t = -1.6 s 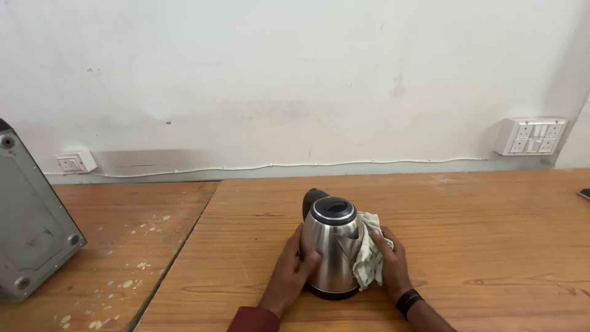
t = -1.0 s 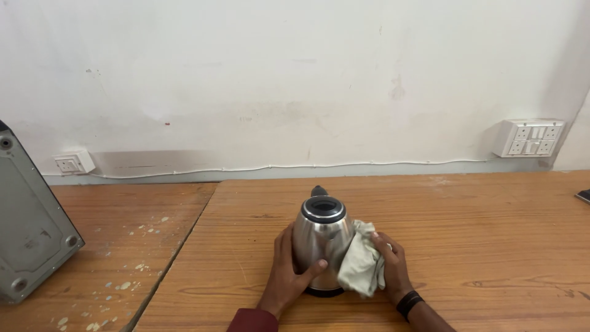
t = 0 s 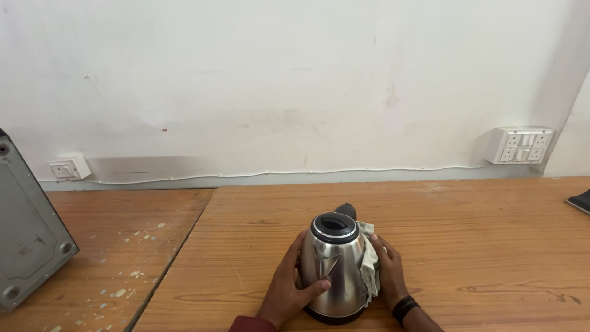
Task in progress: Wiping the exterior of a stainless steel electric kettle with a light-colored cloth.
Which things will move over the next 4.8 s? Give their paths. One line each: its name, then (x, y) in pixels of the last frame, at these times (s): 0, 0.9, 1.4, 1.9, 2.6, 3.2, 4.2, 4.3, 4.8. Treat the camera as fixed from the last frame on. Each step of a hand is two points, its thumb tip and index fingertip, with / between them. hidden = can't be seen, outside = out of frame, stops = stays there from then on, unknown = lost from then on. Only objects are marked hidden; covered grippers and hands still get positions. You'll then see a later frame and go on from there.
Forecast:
stainless steel electric kettle: (334, 267) (310, 240) (323, 246) (315, 242) (325, 243) (322, 245) (327, 239) stops
light-colored cloth: (370, 263) (345, 270) (357, 256) (347, 262) (357, 256) (352, 259) (342, 254) stops
left hand: (330, 283)/(305, 230) (322, 259)/(280, 222) (314, 259)/(293, 233) (324, 258)/(283, 225) (308, 252)/(296, 238) (282, 249)/(271, 224) (309, 257)/(293, 225) (315, 261)/(295, 226) (308, 263)/(293, 223)
right hand: (375, 237)/(363, 236) (351, 250)/(349, 251) (357, 243)/(360, 234) (342, 257)/(352, 239) (359, 240)/(360, 235) (355, 251)/(363, 234) (342, 267)/(341, 251) (337, 271)/(334, 254) (339, 263)/(342, 244)

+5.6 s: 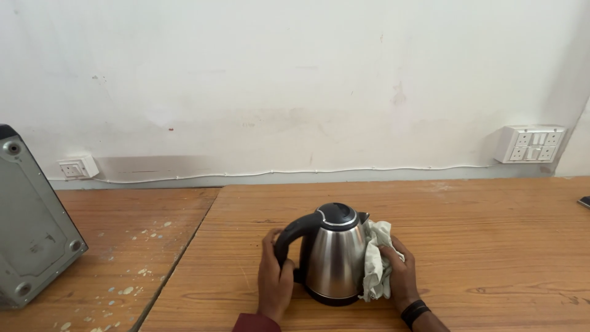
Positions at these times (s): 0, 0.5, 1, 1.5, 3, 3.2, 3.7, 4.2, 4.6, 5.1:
stainless steel electric kettle: (334, 255) (322, 255) (315, 249) (321, 261) (317, 255) (320, 256) (320, 255) (309, 244) (313, 247) (310, 240)
light-colored cloth: (377, 260) (364, 261) (361, 276) (366, 270) (345, 271) (353, 268) (356, 267) (343, 278) (346, 275) (336, 279)
left hand: (288, 261)/(280, 228) (292, 247)/(275, 228) (328, 260)/(282, 221) (329, 282)/(294, 222) (326, 274)/(290, 223) (322, 274)/(291, 225) (323, 270)/(291, 225) (322, 257)/(278, 222) (322, 263)/(281, 225) (321, 256)/(281, 222)
right hand: (384, 247)/(378, 235) (372, 248)/(367, 237) (367, 262)/(359, 255) (375, 256)/(364, 245) (355, 273)/(352, 254) (361, 259)/(361, 245) (361, 255)/(360, 241) (349, 267)/(347, 251) (350, 263)/(349, 248) (340, 276)/(341, 260)

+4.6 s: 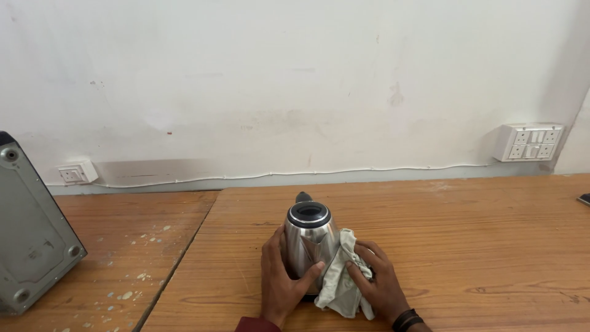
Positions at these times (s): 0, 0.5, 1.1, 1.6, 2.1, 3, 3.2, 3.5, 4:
stainless steel electric kettle: (312, 249) (309, 242) (314, 236) (323, 235) (323, 236) (323, 236) (323, 236) (324, 237) (319, 245)
light-colored cloth: (345, 277) (336, 281) (340, 277) (348, 268) (349, 268) (339, 266) (341, 266) (340, 267) (348, 272)
left hand: (321, 264)/(280, 227) (319, 258)/(280, 224) (308, 252)/(286, 231) (308, 254)/(267, 225) (293, 245)/(273, 232) (326, 270)/(321, 254) (326, 270)/(314, 254) (324, 267)/(316, 253) (298, 249)/(290, 243)
right hand: (349, 264)/(348, 249) (339, 277)/(340, 262) (346, 266)/(351, 250) (354, 255)/(362, 239) (355, 255)/(362, 240) (340, 277)/(338, 257) (340, 275)/(339, 256) (341, 275)/(341, 255) (353, 262)/(357, 243)

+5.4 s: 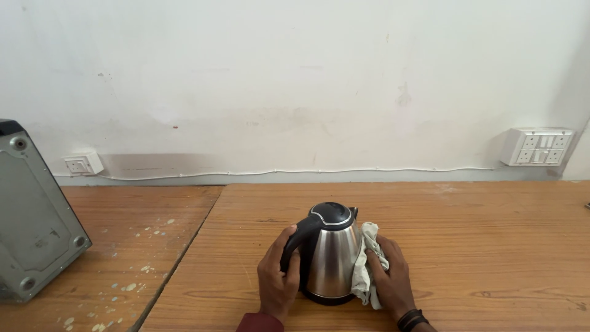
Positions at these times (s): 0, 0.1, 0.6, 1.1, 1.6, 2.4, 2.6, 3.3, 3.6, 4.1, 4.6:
light-colored cloth: (367, 266) (367, 265) (368, 265) (367, 265) (349, 269) (326, 230) (324, 222) (333, 215) (345, 216) (359, 219) (383, 256)
left hand: (294, 251)/(293, 226) (295, 250)/(292, 228) (295, 250)/(293, 229) (295, 252)/(284, 237) (279, 249)/(265, 224) (277, 254)/(269, 225) (278, 254)/(268, 225) (280, 248)/(267, 228) (284, 246)/(270, 231) (284, 246)/(275, 236) (283, 247)/(275, 241)
right hand: (370, 251)/(372, 238) (370, 252)/(373, 238) (370, 251)/(371, 239) (371, 252)/(371, 239) (354, 268)/(359, 249) (314, 214)/(313, 204) (294, 202)/(305, 197) (320, 194)/(325, 199) (331, 195)/(341, 204) (345, 197)/(346, 205) (391, 224)/(370, 225)

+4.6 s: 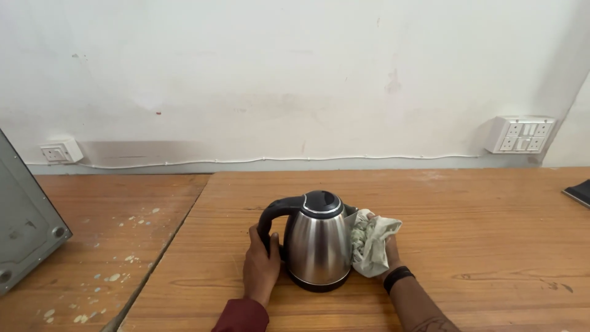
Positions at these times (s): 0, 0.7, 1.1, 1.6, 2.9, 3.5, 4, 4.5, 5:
stainless steel electric kettle: (318, 241) (316, 238) (311, 234) (306, 234) (296, 229) (300, 233) (318, 234) (316, 231) (311, 226)
light-colored cloth: (372, 242) (366, 245) (362, 251) (353, 252) (323, 266) (332, 255) (377, 218) (348, 192) (333, 219)
left hand: (275, 233)/(267, 228) (286, 231)/(280, 226) (294, 237)/(276, 219) (300, 241)/(275, 218) (291, 233)/(261, 217) (270, 227)/(240, 217) (294, 238)/(278, 237) (292, 238)/(278, 237) (291, 240)/(281, 231)
right hand: (381, 211)/(360, 212) (374, 219)/(362, 218) (368, 227)/(358, 221) (359, 223)/(344, 225) (313, 257)/(326, 221) (334, 233)/(340, 222) (400, 208)/(395, 210) (346, 191)/(352, 190) (328, 229)/(342, 189)

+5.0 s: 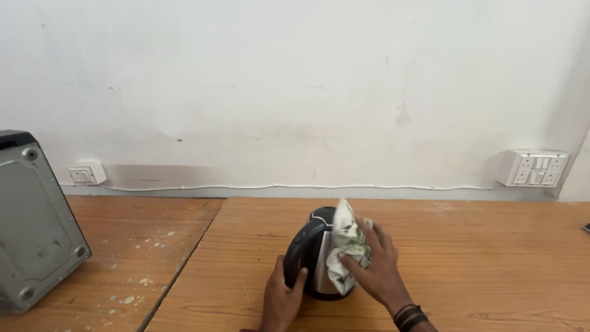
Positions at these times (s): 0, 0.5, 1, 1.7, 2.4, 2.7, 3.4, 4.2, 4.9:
stainless steel electric kettle: (324, 254) (321, 252) (329, 256) (330, 262) (328, 256) (329, 255) (320, 247) (333, 281) (333, 284)
light-colored cloth: (347, 247) (336, 240) (318, 228) (328, 221) (355, 278) (353, 277) (348, 281) (377, 284) (373, 288)
left hand: (304, 267)/(294, 258) (299, 277)/(285, 251) (298, 274)/(288, 255) (296, 272)/(296, 259) (300, 274)/(299, 264) (308, 269)/(301, 265) (333, 290)/(321, 271) (287, 257)/(291, 275) (295, 257)/(262, 242)
right hand: (342, 257)/(355, 217) (338, 242)/(334, 224) (304, 220)/(309, 213) (315, 211)/(323, 207) (355, 262)/(362, 240) (348, 263)/(363, 239) (339, 286)/(335, 259) (376, 261)/(368, 253) (374, 267)/(364, 255)

